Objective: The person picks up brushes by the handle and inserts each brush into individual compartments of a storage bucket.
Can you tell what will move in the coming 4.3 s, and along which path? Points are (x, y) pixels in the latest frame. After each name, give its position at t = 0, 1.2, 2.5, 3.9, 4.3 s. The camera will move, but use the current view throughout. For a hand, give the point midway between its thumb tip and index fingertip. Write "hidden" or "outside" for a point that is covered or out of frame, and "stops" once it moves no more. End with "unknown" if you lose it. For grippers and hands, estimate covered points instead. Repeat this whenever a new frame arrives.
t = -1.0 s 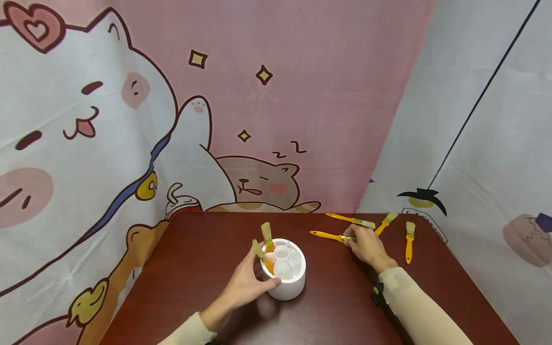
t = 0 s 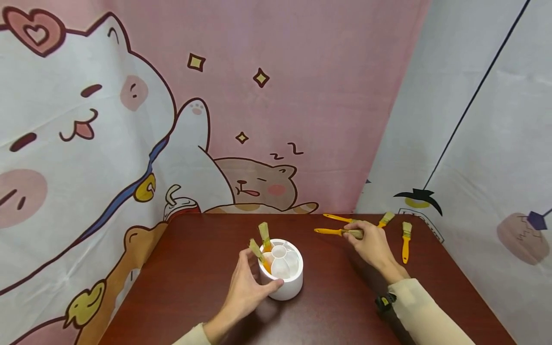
yellow-handled paintbrush: (338, 232) (335, 232) (312, 240) (282, 261) (281, 266)
right hand: (352, 232) (349, 229) (324, 241) (287, 261) (286, 263)

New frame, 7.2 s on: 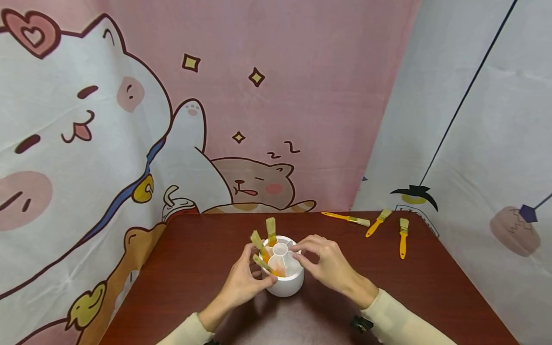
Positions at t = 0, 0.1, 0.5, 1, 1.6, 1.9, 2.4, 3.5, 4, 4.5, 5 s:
yellow-handled paintbrush: (347, 218) (347, 218) (347, 218) (347, 218) (344, 217) (344, 217) (343, 219) (353, 230) (351, 231) (350, 230) (345, 233)
right hand: (299, 254) (302, 251) (315, 238) (334, 228) (348, 224) (350, 224) (350, 226) (356, 228) (356, 231) (353, 230) (350, 231)

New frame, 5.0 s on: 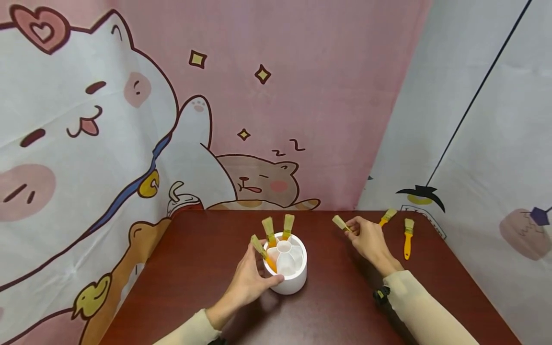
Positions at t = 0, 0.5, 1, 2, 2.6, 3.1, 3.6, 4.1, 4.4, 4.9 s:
yellow-handled paintbrush: (349, 232) (345, 234) (340, 234) (326, 245) (310, 248) (298, 249) (289, 250) (285, 252) (283, 257) (282, 264)
right hand: (354, 230) (350, 231) (344, 230) (328, 241) (316, 247) (303, 247) (298, 249) (291, 254) (289, 259) (288, 265)

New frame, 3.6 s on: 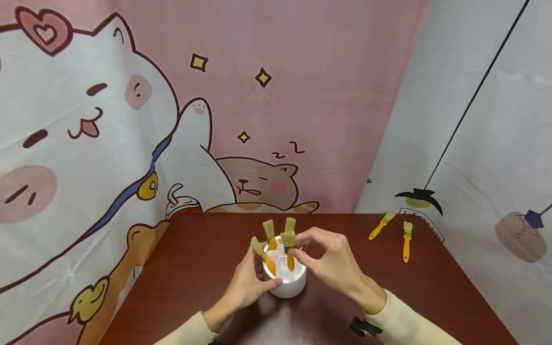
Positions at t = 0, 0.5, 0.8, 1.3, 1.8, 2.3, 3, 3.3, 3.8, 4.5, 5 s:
yellow-handled paintbrush: (290, 251) (284, 255) (282, 260) (281, 266) (280, 271) (279, 274) (270, 264) stops
right hand: (298, 251) (292, 255) (289, 261) (288, 267) (288, 271) (285, 276) (295, 264) (307, 255) (334, 242) (359, 233) (373, 237)

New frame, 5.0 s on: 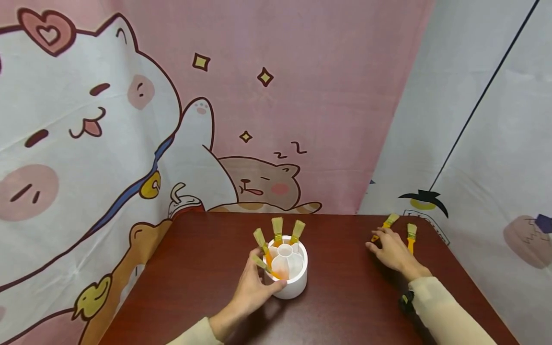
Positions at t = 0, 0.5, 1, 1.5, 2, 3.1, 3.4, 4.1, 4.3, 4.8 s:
yellow-handled paintbrush: (385, 227) (382, 229) (377, 239) (375, 240) (375, 240) (376, 240) (375, 240) (363, 242) (359, 241) (348, 243)
right hand: (376, 239) (378, 243) (379, 246) (384, 235) (382, 238) (380, 232) (377, 232) (365, 232) (361, 232) (351, 235)

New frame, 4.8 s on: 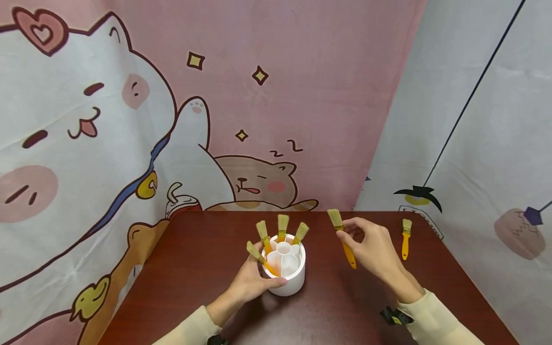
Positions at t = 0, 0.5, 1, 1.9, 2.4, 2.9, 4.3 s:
yellow-handled paintbrush: (343, 239) (333, 241) (324, 243) (306, 246) (297, 249) (293, 252) (289, 260)
right hand: (347, 231) (336, 235) (327, 241) (310, 246) (302, 250) (298, 254) (295, 263)

